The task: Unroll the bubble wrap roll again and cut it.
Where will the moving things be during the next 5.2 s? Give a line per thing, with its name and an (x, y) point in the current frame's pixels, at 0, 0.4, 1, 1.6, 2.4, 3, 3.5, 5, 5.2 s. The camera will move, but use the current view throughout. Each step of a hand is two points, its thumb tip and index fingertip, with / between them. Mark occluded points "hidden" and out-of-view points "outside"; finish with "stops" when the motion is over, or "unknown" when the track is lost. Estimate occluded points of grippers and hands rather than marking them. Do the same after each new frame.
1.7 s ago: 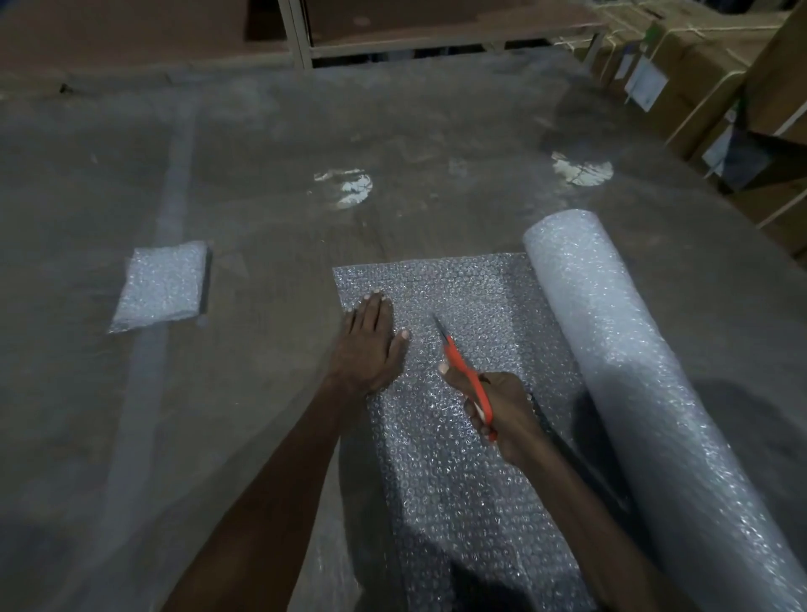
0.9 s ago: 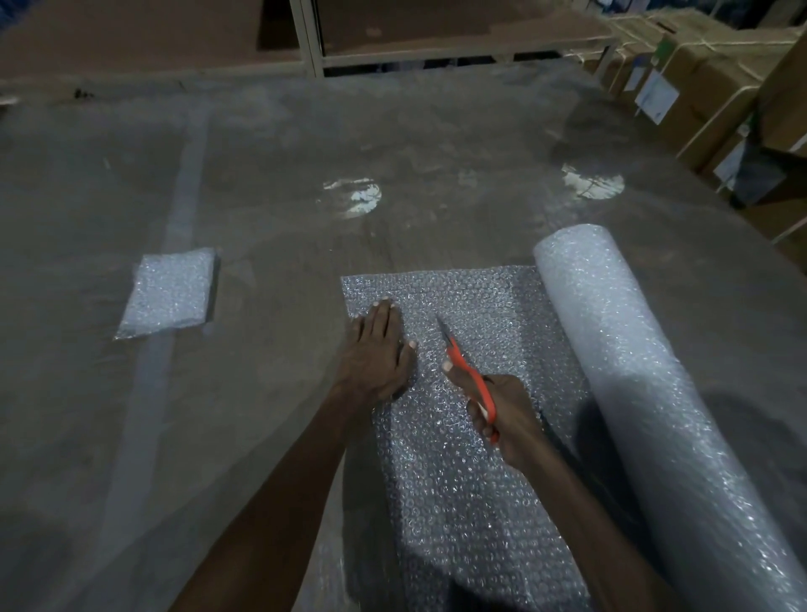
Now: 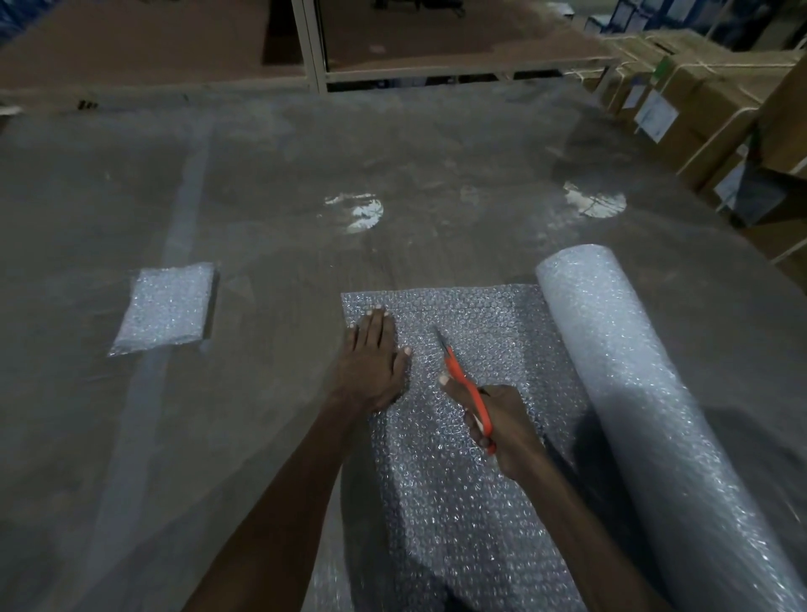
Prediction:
orange-handled scissors: (465, 385) (462, 378) (458, 370) (456, 362) (450, 347) (449, 342) (445, 335) (483, 391) (485, 388)
left hand: (404, 347)/(385, 314) (401, 335)/(382, 301) (400, 330)/(381, 298) (399, 331)/(381, 298) (400, 331)/(381, 299) (399, 331)/(381, 299) (400, 330)/(380, 299) (442, 502)/(420, 444) (431, 532)/(403, 470)
right hand: (441, 383)/(461, 410) (438, 379)/(460, 402) (436, 368)/(457, 393) (434, 357)/(451, 382) (426, 339)/(442, 368) (425, 336)/(443, 361) (420, 325)/(438, 352) (494, 425)/(506, 417) (493, 458)/(496, 442)

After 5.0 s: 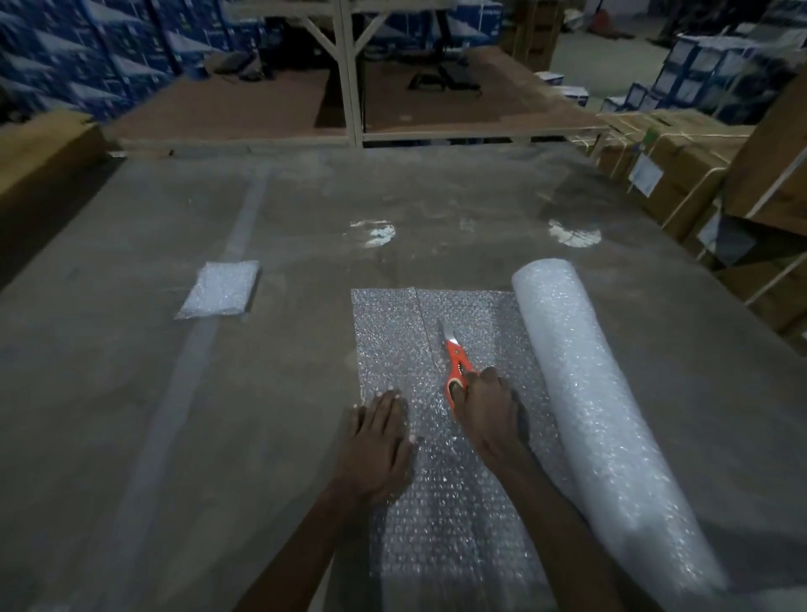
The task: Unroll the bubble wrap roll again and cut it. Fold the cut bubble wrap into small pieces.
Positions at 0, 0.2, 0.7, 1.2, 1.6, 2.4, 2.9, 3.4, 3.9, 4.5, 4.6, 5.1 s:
cut piece of bubble wrap: (406, 410) (405, 418) (343, 422) (300, 427) (292, 437) (285, 441) (285, 394) (305, 354) (308, 344) (308, 347) (306, 348) (301, 346)
left hand: (411, 431)/(399, 392) (398, 450)/(384, 409) (327, 454)/(319, 412) (274, 481)/(278, 430) (274, 483)/(277, 432) (249, 531)/(253, 520) (255, 397)/(254, 397) (284, 312)/(278, 313) (282, 308)/(285, 304) (285, 358)/(292, 335) (284, 361)/(289, 337) (279, 359)/(287, 337)
right hand: (458, 379)/(471, 380) (455, 404)/(460, 396) (343, 455)/(360, 427) (305, 467)/(326, 428) (292, 594)/(304, 571) (302, 529)/(305, 533) (309, 395)/(310, 388) (330, 313)/(334, 317) (339, 303)/(352, 299) (300, 361)/(321, 337) (302, 365)/(325, 335) (303, 403)/(308, 393)

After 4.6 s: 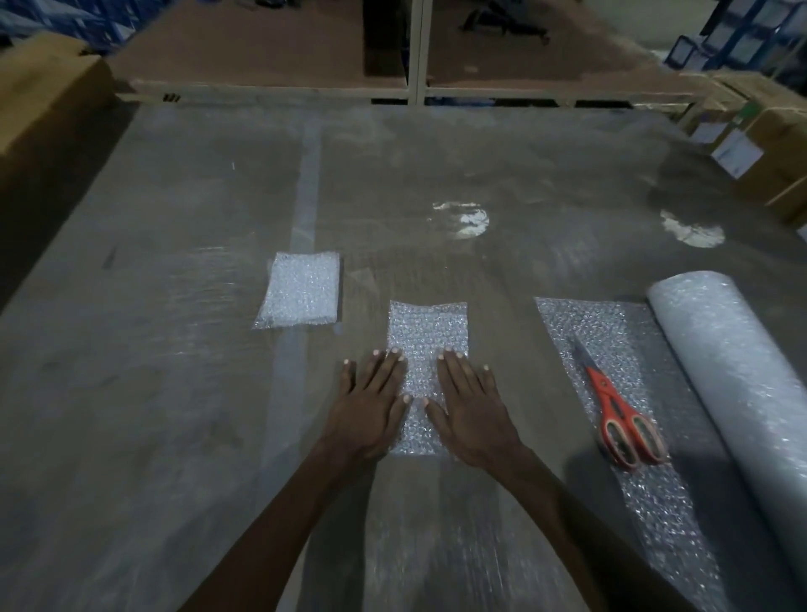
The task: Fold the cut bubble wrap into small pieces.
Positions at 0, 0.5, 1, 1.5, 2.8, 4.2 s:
cut piece of bubble wrap: (426, 375) (428, 377) (436, 423) (422, 397) (426, 399) (431, 386)
left hand: (406, 393)/(399, 359) (406, 395)/(401, 360) (413, 457)/(404, 462) (391, 396)/(382, 403) (404, 407)/(381, 422) (406, 387)/(398, 383)
right hand: (428, 399)/(442, 357) (443, 452)/(443, 437) (472, 448)/(474, 445) (449, 383)/(456, 388) (459, 390)/(474, 402) (460, 384)/(461, 367)

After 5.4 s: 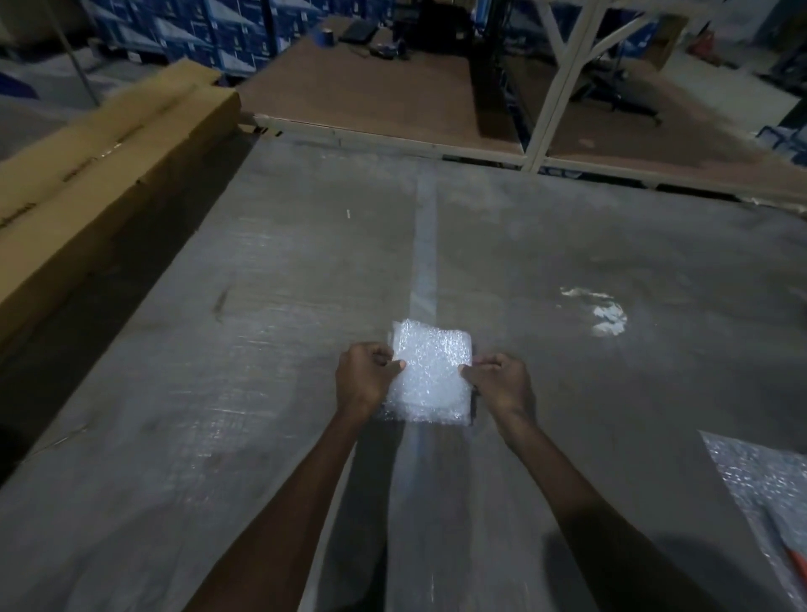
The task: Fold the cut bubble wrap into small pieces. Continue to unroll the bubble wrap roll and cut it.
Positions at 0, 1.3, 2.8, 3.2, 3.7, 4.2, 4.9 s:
left hand: (404, 363)/(394, 363) (440, 423)/(433, 376) outside outside outside/(776, 600) outside outside
right hand: (458, 367)/(472, 371) (477, 418)/(498, 377) outside outside outside outside outside

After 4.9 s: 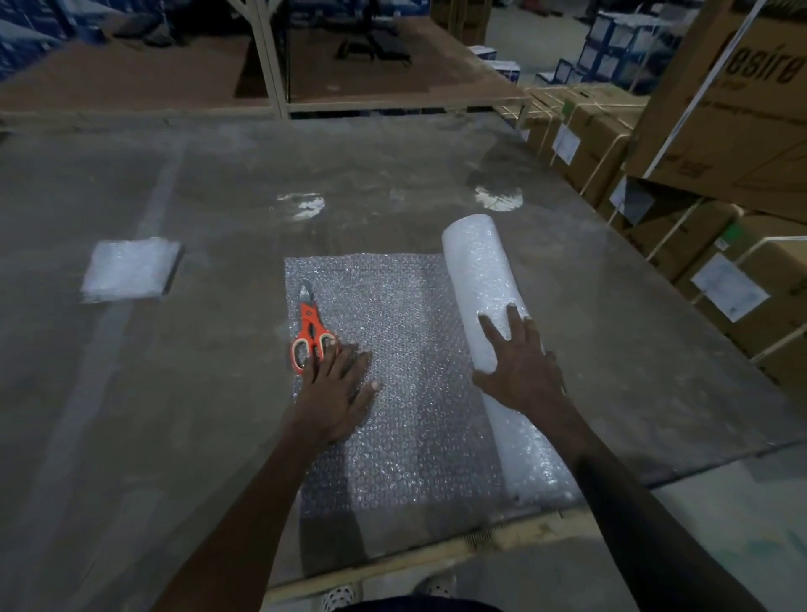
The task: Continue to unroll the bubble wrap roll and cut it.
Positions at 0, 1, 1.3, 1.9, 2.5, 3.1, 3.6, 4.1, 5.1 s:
orange-handled scissors: (311, 328) (304, 330) (306, 325) (383, 432) outside outside (429, 600) (425, 591) (420, 570)
bubble wrap roll: (507, 353) (528, 346) stops
left hand: (373, 383)/(367, 351) (315, 394)/(286, 342) (314, 394)/(283, 344) (320, 419)/(314, 376) (347, 453)/(333, 408) (363, 446)/(342, 402) stops
right hand: (472, 372)/(486, 311) (303, 351)/(325, 343) (301, 328)/(314, 341) (368, 468)/(370, 450) outside outside outside (403, 600)/(412, 606) (397, 579)/(411, 588)

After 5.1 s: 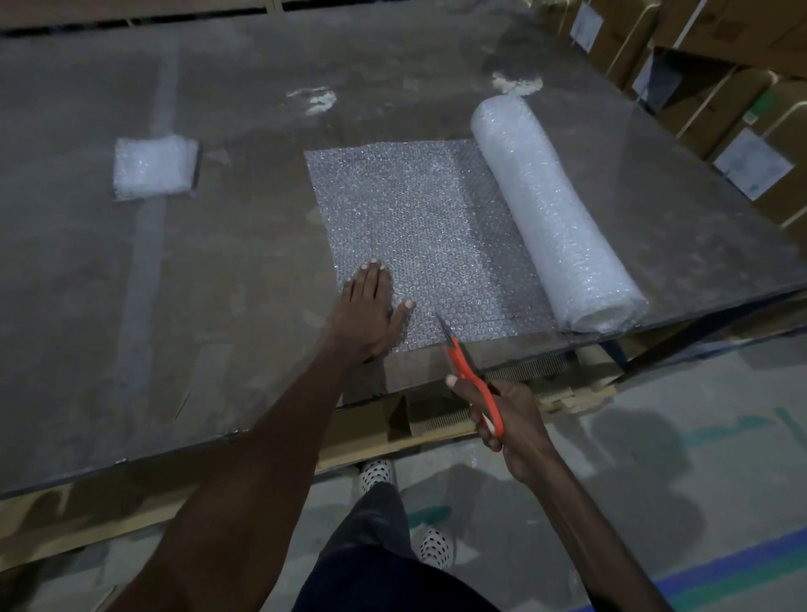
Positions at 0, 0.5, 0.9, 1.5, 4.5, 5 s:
orange-handled scissors: (469, 376) (467, 365) (463, 356) (460, 346) hidden hidden
left hand: (406, 300)/(381, 270) (407, 302)/(382, 270) (406, 302)/(382, 269) (407, 301)/(381, 271) (380, 243)/(365, 219) (380, 243)/(365, 218)
right hand: (451, 382)/(461, 394) (447, 371)/(454, 382) (443, 356)/(447, 372) (440, 347)/(451, 361) unknown

